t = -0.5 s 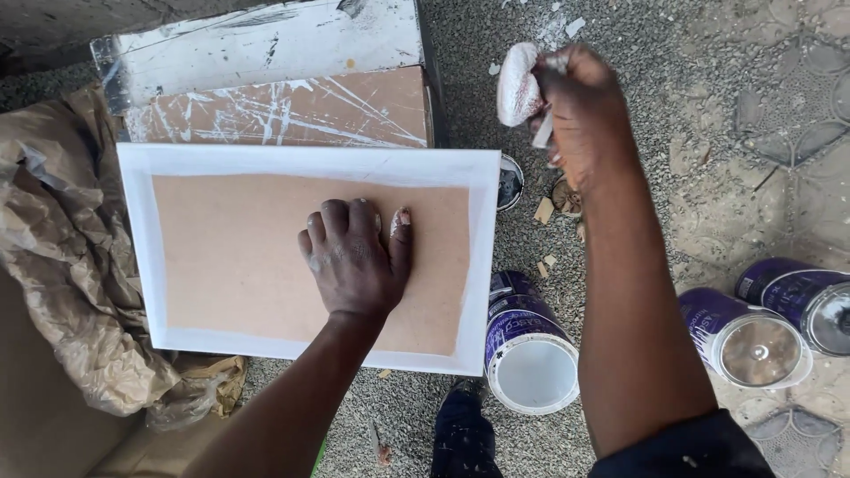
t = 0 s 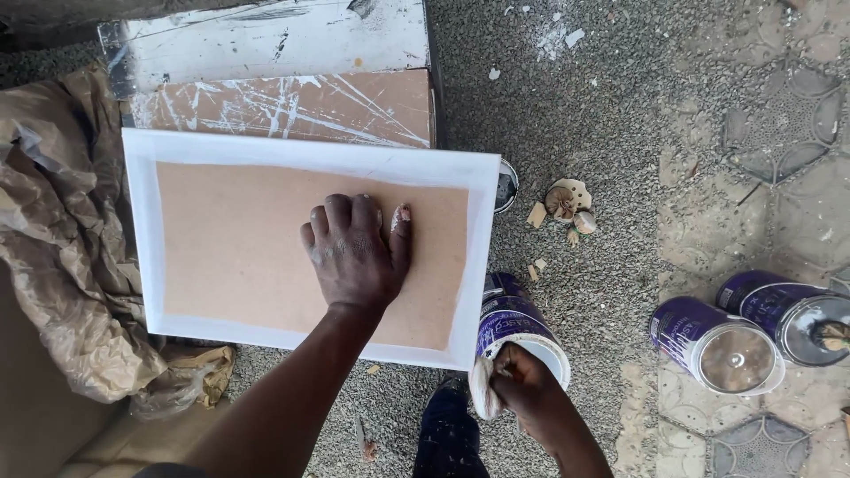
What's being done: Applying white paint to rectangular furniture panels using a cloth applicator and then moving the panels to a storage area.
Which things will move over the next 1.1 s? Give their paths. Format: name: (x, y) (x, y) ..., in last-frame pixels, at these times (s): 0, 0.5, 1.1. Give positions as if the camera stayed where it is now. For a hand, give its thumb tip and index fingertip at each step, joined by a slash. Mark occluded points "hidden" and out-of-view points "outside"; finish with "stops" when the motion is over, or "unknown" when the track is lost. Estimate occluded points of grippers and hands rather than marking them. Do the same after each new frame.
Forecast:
rectangular brown panel with white painted edges: (309, 247) (308, 253) (276, 260)
paint-soaked white cloth applicator: (485, 385) (496, 379) (435, 375)
left hand: (403, 213)/(372, 218) (404, 216)/(372, 218) (302, 292)/(296, 305)
right hand: (494, 375)/(496, 379) (499, 359)/(512, 373) (445, 360)/(432, 343)

